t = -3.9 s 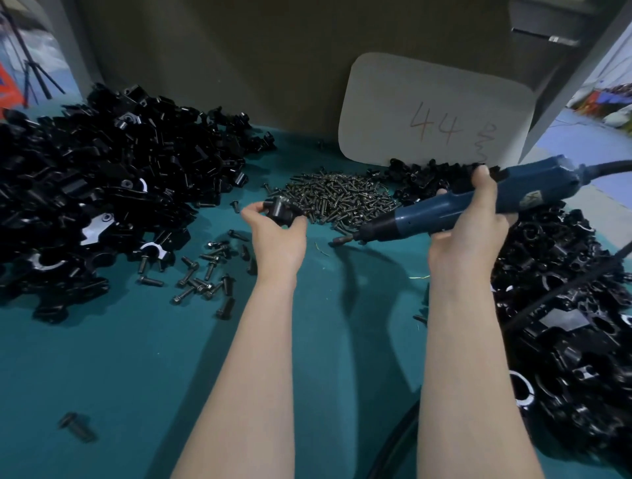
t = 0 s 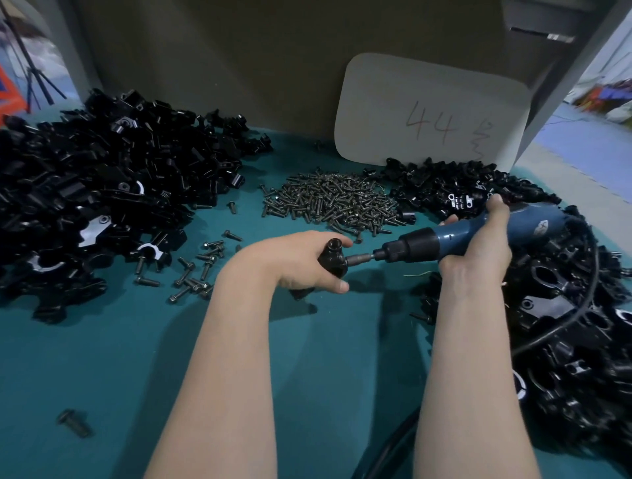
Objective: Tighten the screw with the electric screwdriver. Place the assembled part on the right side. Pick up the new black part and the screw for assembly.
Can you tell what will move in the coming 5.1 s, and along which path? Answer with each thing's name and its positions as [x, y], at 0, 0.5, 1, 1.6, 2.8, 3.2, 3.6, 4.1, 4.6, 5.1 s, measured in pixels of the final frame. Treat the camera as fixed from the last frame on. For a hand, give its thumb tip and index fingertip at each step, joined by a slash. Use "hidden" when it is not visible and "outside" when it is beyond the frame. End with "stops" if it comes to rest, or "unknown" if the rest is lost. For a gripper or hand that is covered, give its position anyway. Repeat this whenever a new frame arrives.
blue electric screwdriver: hidden [453, 242] [453, 240] [368, 257] [355, 261] stops
black clamp part: [331, 260] [324, 264] [306, 249] [297, 214] [276, 194] [327, 202] [276, 204] [278, 209] [289, 207] [298, 210]
left hand: [350, 283]/[356, 237] [343, 288]/[355, 240] [333, 265]/[306, 245] [304, 211]/[308, 204] [275, 189]/[270, 177] [306, 193]/[303, 195] [294, 198]/[289, 203] [281, 189]/[284, 198] [291, 190]/[296, 195] [309, 202]/[309, 202]

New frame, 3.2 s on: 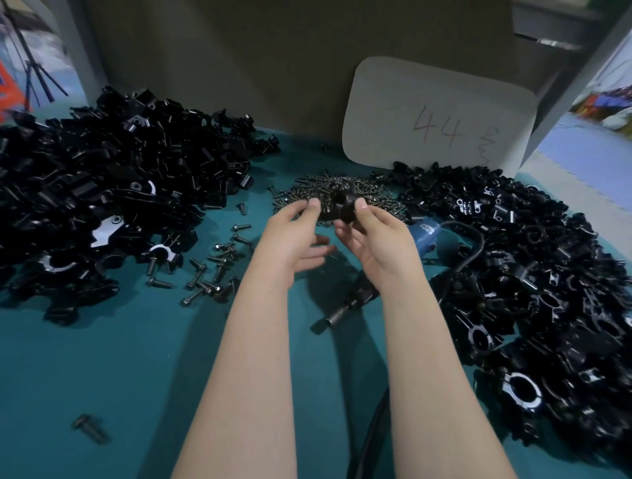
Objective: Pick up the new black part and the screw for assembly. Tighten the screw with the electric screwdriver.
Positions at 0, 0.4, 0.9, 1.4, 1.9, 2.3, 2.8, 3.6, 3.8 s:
black clamp part: [342, 206] [290, 207] [292, 212] [303, 211] [312, 213] [307, 212] [309, 209] [320, 206] [312, 208]
small metal screw: hidden hidden hidden [339, 208] [334, 217] [331, 220] hidden hidden hidden
left hand: [321, 197]/[316, 198] [309, 202]/[303, 207] [296, 192]/[298, 201] [306, 194]/[310, 198] [323, 205]/[323, 206] [324, 209]/[320, 205] [321, 202]/[320, 200] [336, 200]/[331, 190] [329, 200]/[331, 199]
right hand: [356, 201]/[346, 209] [372, 214]/[358, 207] [329, 226]/[331, 217] [343, 208]/[341, 202] [336, 219]/[335, 217] [332, 221]/[330, 223] [333, 213]/[328, 218] [345, 205]/[340, 239] [333, 207]/[334, 224]

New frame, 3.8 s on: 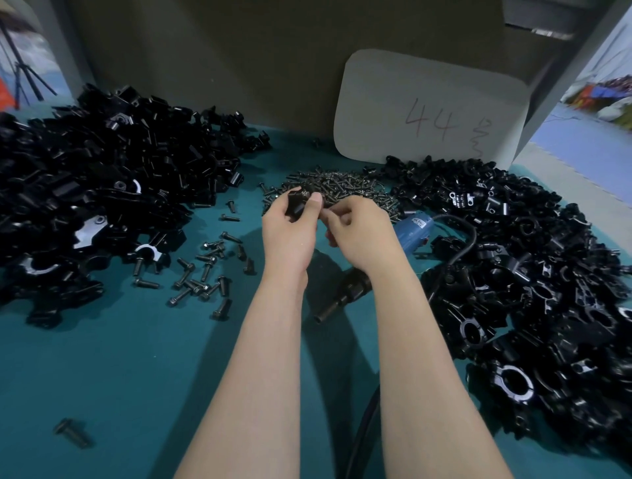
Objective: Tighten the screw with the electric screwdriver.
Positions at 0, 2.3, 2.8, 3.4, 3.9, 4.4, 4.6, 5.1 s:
blue electric screwdriver: [403, 242] [432, 206] [433, 205] [434, 195] [422, 196] [424, 192] [420, 187] [423, 172]
black clamp part: [300, 203] [284, 214] [280, 212] [274, 214] [269, 217] stops
left hand: [317, 195]/[319, 194] [298, 199]/[297, 205] [291, 196]/[294, 206] [284, 198]/[290, 208] [278, 199]/[284, 214] [283, 199]/[288, 213] [280, 202]/[286, 216] [281, 207]/[287, 218]
right hand: [321, 203]/[324, 219] [469, 176]/[455, 196] [463, 176]/[458, 193] [485, 164]/[481, 181] [475, 163]/[456, 170] [446, 158]/[462, 169] [438, 158]/[458, 165] [428, 142]/[467, 142]

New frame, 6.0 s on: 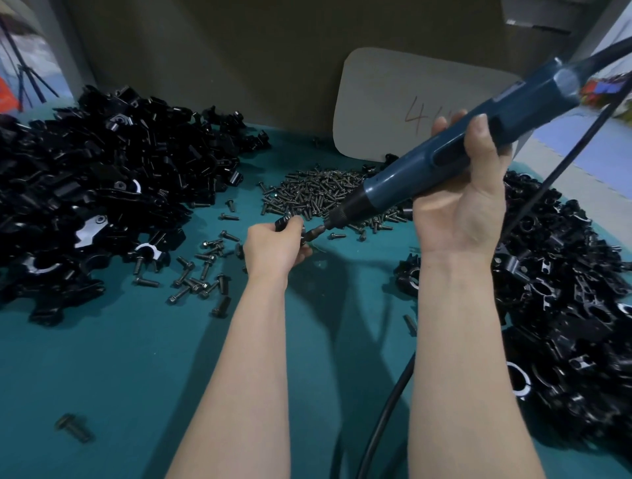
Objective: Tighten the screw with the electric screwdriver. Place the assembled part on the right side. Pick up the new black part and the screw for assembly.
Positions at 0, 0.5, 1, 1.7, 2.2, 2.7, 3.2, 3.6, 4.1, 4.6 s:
blue electric screwdriver: [438, 158] [426, 165] [424, 162] [432, 176] [406, 230] [388, 246] stops
black clamp part: [284, 224] [276, 223] [276, 223] [278, 220] [268, 209] [288, 213] [235, 197] [275, 195] [299, 212] [296, 210]
small metal screw: [337, 236] [337, 236] [337, 236] [337, 236] [337, 236] [337, 236] [332, 229] [327, 224] [321, 216] hidden
left hand: [295, 218]/[300, 228] [288, 216]/[291, 229] [289, 216]/[292, 229] [288, 208]/[292, 224] [273, 195]/[277, 206] [299, 199]/[302, 203] [240, 183]/[236, 187] [281, 182]/[284, 191] [302, 200]/[305, 206] [313, 201]/[313, 203]
right hand: [457, 128]/[475, 113] [456, 131]/[464, 117] [456, 130]/[464, 113] [463, 146]/[461, 140] [391, 197]/[439, 182] [363, 204]/[382, 199] [286, 215]/[282, 210] [327, 240]/[328, 227] [331, 208]/[328, 203] [323, 211]/[316, 213]

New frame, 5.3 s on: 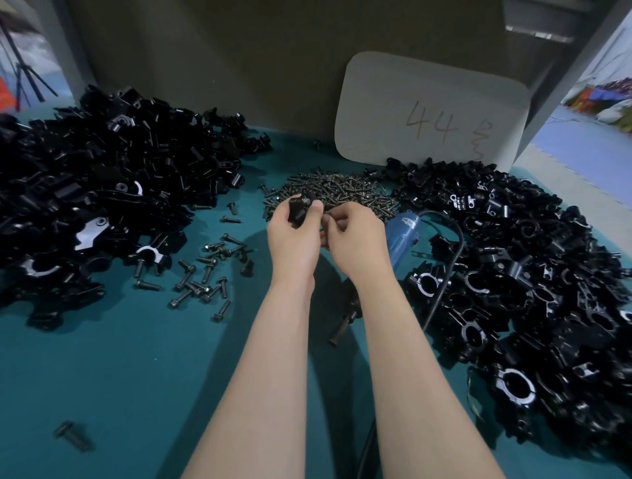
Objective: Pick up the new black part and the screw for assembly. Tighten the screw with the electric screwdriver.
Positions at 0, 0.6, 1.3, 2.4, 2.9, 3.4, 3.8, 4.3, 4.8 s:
blue electric screwdriver: [393, 253] [393, 253] [393, 253] [381, 275] [412, 212] [422, 210] [433, 217] [435, 214] [435, 203]
black clamp part: [300, 210] [302, 209] [296, 211] [278, 213] [278, 217] stops
left hand: [314, 202]/[315, 201] [316, 203]/[314, 202] [312, 201]/[317, 203] [285, 198]/[290, 209] [287, 205]/[290, 214] [286, 207]/[288, 218] [286, 210]/[290, 217] [293, 207]/[296, 216] [294, 203]/[295, 212]
right hand: [326, 213]/[321, 221] [323, 209]/[326, 232] [325, 216]/[322, 216] [367, 241]/[399, 234] [438, 176]/[429, 185] [473, 179]/[452, 183] [473, 182]/[459, 190] [454, 178]/[451, 191] [459, 172]/[460, 185]

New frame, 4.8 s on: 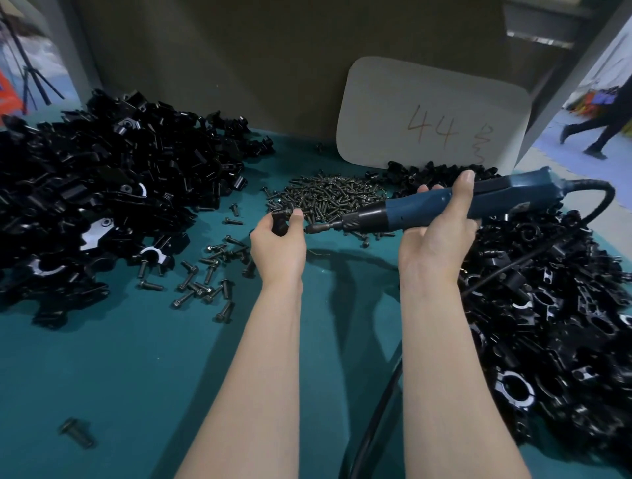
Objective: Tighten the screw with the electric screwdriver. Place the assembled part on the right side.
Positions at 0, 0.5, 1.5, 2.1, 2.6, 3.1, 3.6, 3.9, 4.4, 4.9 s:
blue electric screwdriver: [434, 206] [434, 210] [432, 190] [434, 176] [455, 173] [449, 185] [443, 191] [446, 194] [387, 258] [375, 284]
black clamp part: [282, 221] [279, 222] [278, 222] [277, 225] [300, 232] [293, 230] [287, 227] [288, 227] [279, 216] [292, 219]
left hand: [296, 205]/[297, 214] [291, 209]/[296, 219] [290, 206]/[287, 215] [290, 211]/[281, 221] [312, 228]/[313, 242] [304, 228]/[303, 245] [300, 221]/[301, 236] [301, 218]/[300, 235] [284, 201]/[286, 212] [302, 207]/[305, 212]
right hand: [459, 176]/[460, 189] [466, 179]/[462, 183] [448, 163]/[465, 166] [433, 149]/[458, 142] [481, 135]/[478, 126] [479, 149]/[487, 139] [466, 154]/[470, 155] [473, 158]/[477, 160] [367, 221]/[430, 190] [343, 203]/[346, 221]

